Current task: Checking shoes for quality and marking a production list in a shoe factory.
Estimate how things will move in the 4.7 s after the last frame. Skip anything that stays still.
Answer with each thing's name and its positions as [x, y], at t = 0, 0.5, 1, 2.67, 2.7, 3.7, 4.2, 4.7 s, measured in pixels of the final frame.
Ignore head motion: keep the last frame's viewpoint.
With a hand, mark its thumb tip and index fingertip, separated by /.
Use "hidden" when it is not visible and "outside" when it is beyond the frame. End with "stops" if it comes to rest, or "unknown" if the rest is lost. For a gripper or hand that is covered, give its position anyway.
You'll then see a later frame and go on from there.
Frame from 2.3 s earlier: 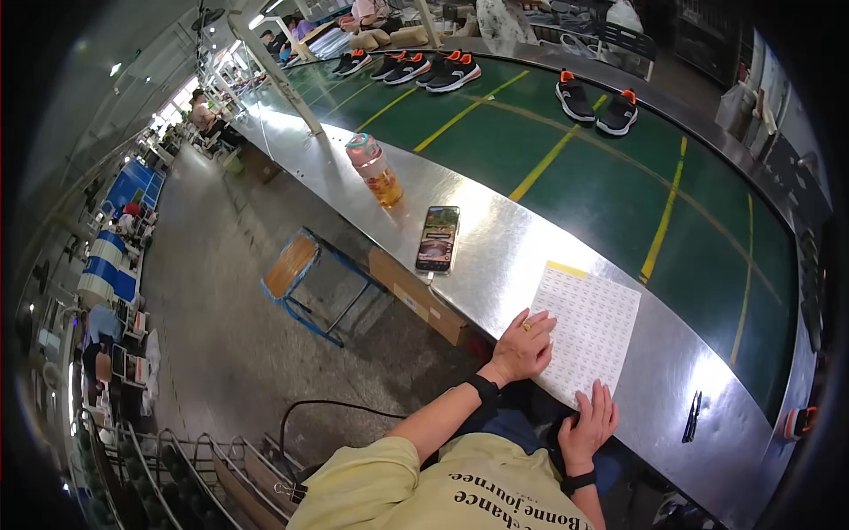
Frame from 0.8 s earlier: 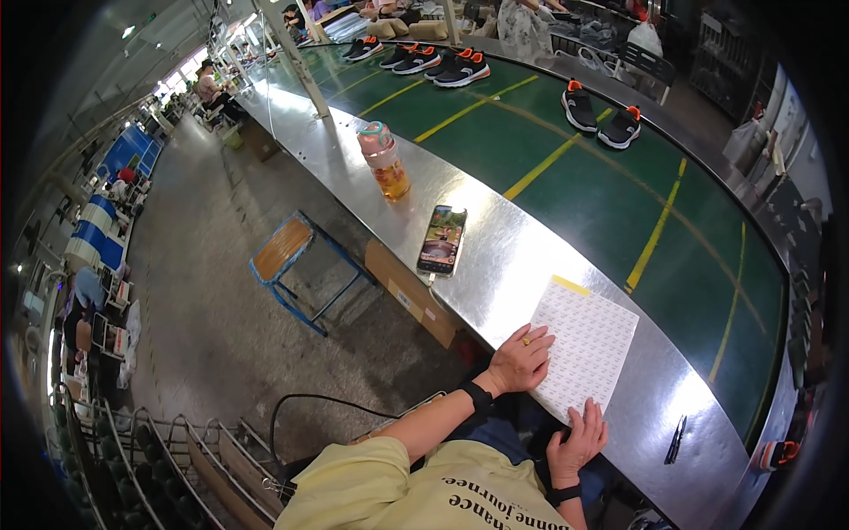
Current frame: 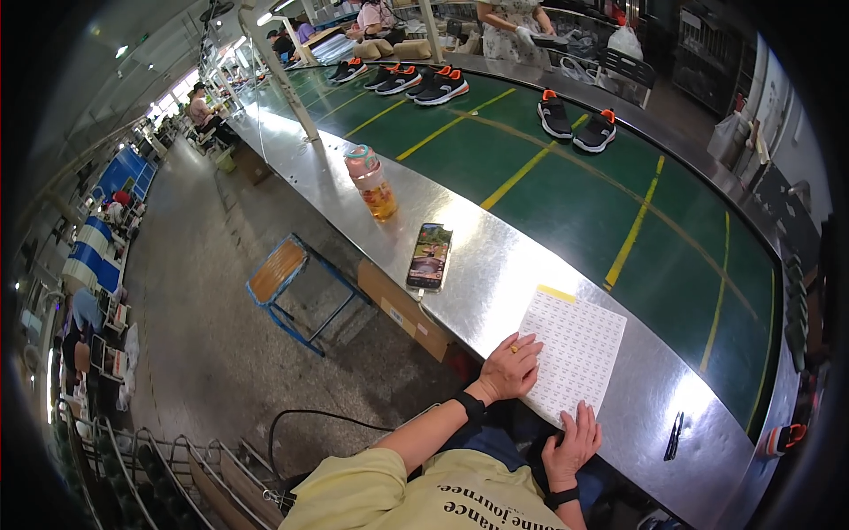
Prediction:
black and orange sneaker: hidden hidden hidden [742, 349] [742, 349] [686, 337] [619, 370] [626, 374]
black and orange sneaker: [785, 439] [785, 439] [785, 439] [785, 439] [785, 439] [718, 352] [669, 383] [679, 388]
left hand: [534, 366]/[533, 362] [509, 355]/[508, 354] [514, 352]/[509, 352] [543, 369]/[549, 351] [547, 376]/[553, 357] [554, 386]/[565, 367] [576, 367]/[579, 338] [645, 338]/[634, 332]

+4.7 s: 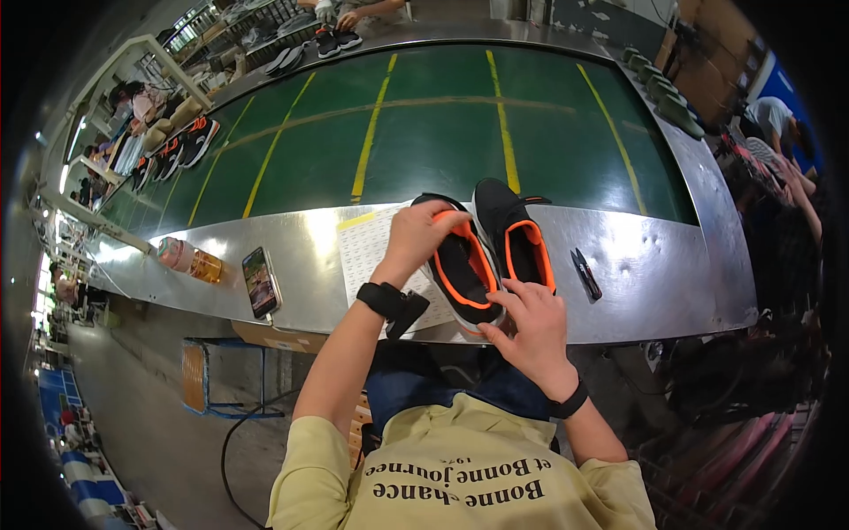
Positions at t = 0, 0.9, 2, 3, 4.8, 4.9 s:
black and orange sneaker: [459, 265] [433, 272] [429, 305] [434, 252] [469, 275] [469, 275]
black and orange sneaker: [516, 241] [519, 251] [524, 288] [528, 250] [545, 239] [545, 239]
left hand: [466, 217]/[455, 220] [421, 294]/[419, 274] [432, 326]/[442, 314] [447, 291]/[406, 251] [383, 250]/[366, 225] [383, 250]/[366, 226]
right hand: [488, 323]/[496, 300] [544, 268]/[539, 243] [544, 314]/[516, 303] [555, 299]/[566, 254] [373, 194]/[376, 193] [369, 192]/[374, 190]

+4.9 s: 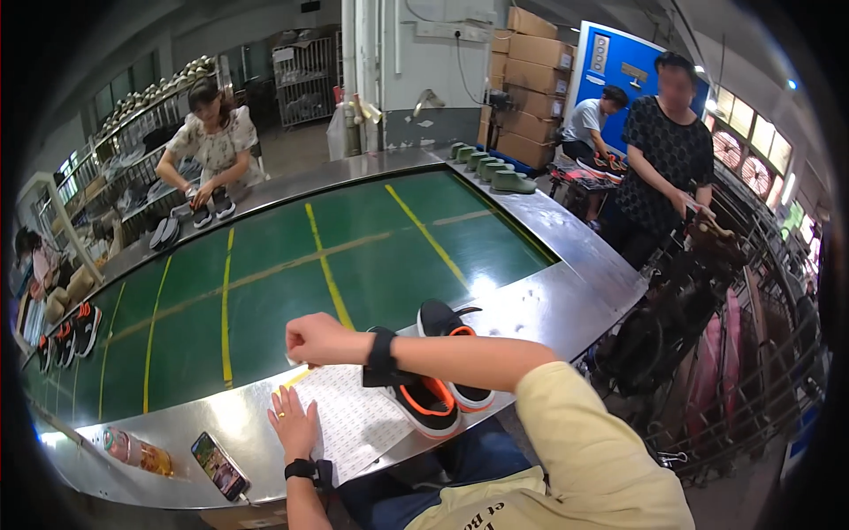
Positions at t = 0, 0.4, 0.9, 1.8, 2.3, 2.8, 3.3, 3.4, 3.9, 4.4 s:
black and orange sneaker: [418, 394] [418, 394] [406, 381] [400, 376] [408, 381] [406, 295] [367, 233] [369, 244] [328, 216] [291, 223]
black and orange sneaker: [451, 331] [451, 331] [451, 331] [451, 331] [450, 343] [435, 324] [380, 193] [377, 198] [350, 214] [337, 202]
small white sticker: [292, 359] [426, 399] hidden hidden hidden hidden hidden hidden hidden hidden
left hand: [314, 407]/[289, 391] [330, 391]/[312, 377] [401, 385]/[369, 362] [397, 404]/[373, 378] [384, 432]/[363, 415] [388, 442]/[381, 432] [398, 450]/[390, 436] [399, 452]/[390, 438] [399, 460]/[389, 445] [388, 455]/[382, 442]
right hand: [295, 356]/[298, 354] [430, 393]/[432, 393] [412, 391]/[415, 388] [408, 405]/[408, 394] [452, 379]/[445, 356] [413, 290]/[413, 292] [376, 186]/[376, 190] [374, 194]/[374, 196] [336, 163]/[335, 164] [368, 291]/[362, 290]

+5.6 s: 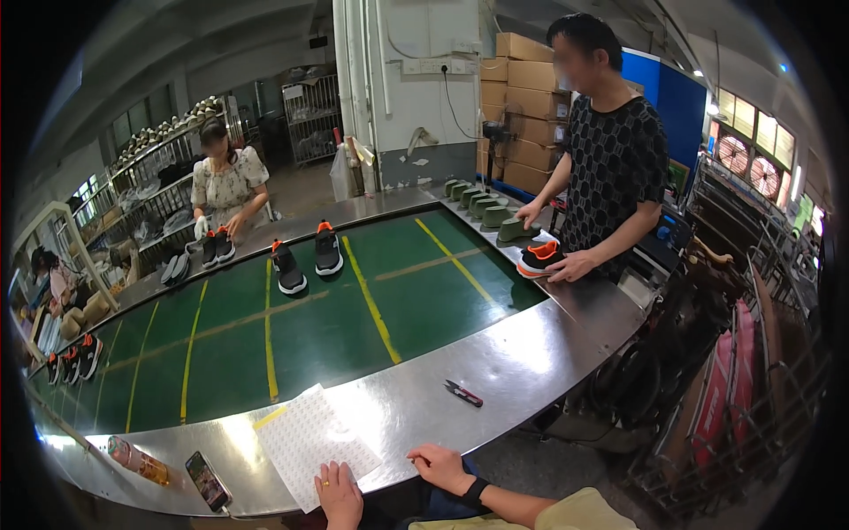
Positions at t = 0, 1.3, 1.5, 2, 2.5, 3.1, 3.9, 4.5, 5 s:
left hand: [351, 485]/[343, 466] [359, 481]/[351, 462] [360, 479]/[350, 459] [366, 478]/[354, 459] [360, 478]/[348, 458] [370, 474]/[358, 453] [351, 489]/[343, 469] unknown
right hand: [417, 457]/[411, 456] [431, 453]/[424, 453] [433, 449]/[426, 449] [436, 448]/[429, 449] [430, 445]/[424, 445] [432, 446]/[427, 443] [417, 462]/[412, 463] stops

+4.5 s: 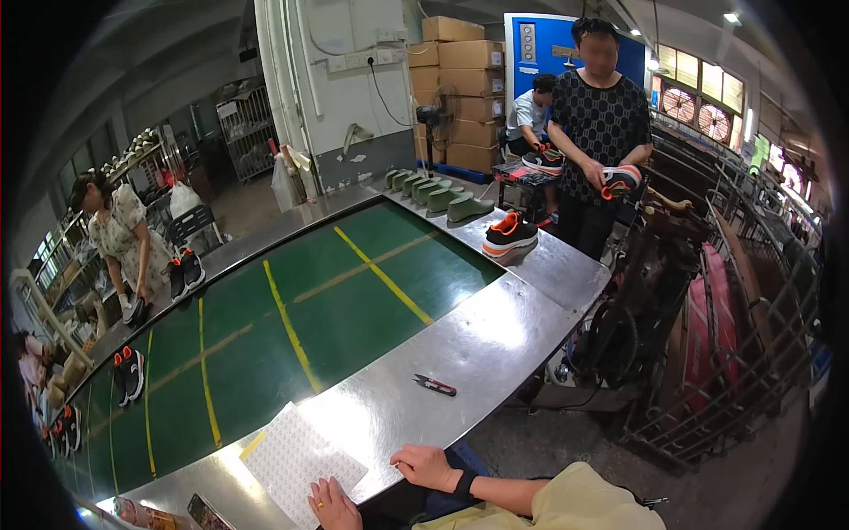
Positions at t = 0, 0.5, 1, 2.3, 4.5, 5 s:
black and orange sneaker: hidden hidden hidden hidden [368, 309] [303, 401]
black and orange sneaker: hidden hidden hidden hidden [405, 282] [368, 359]
right hand: [400, 461]/[395, 462] [401, 461]/[395, 463] [402, 461]/[397, 463] [418, 443]/[412, 446] [391, 313]/[402, 302] [357, 403]/[372, 383]

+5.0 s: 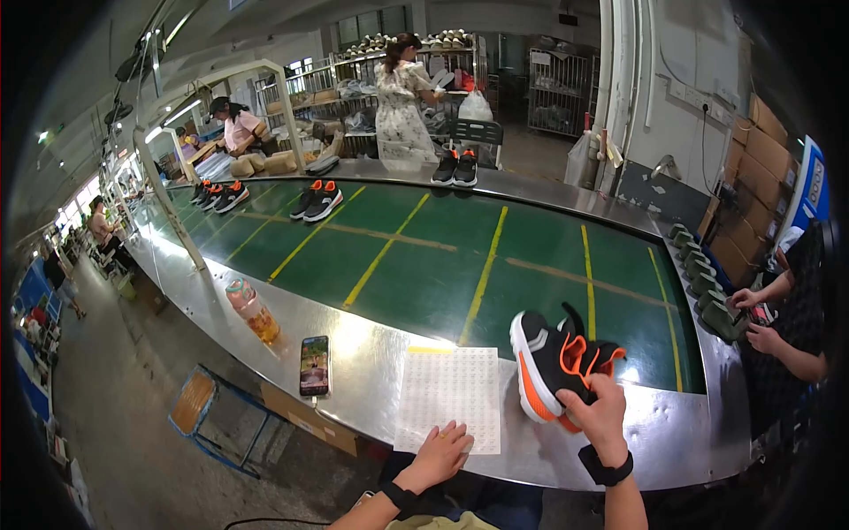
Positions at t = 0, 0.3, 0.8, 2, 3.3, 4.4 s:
black and orange sneaker: [547, 367] [545, 362] [515, 386] [515, 386] [535, 389] [544, 387]
black and orange sneaker: [594, 371] [603, 348] [587, 401] stops
left hand: [463, 454]/[471, 437] [465, 448]/[472, 430] [460, 457]/[465, 440] [447, 387]/[440, 359] [523, 415]/[512, 381] [526, 414]/[513, 382]
right hand: [561, 397]/[584, 393] [557, 410]/[581, 400] [498, 394]/[502, 384] [464, 350]/[465, 348] [541, 417]/[544, 419] [530, 418]/[536, 417]

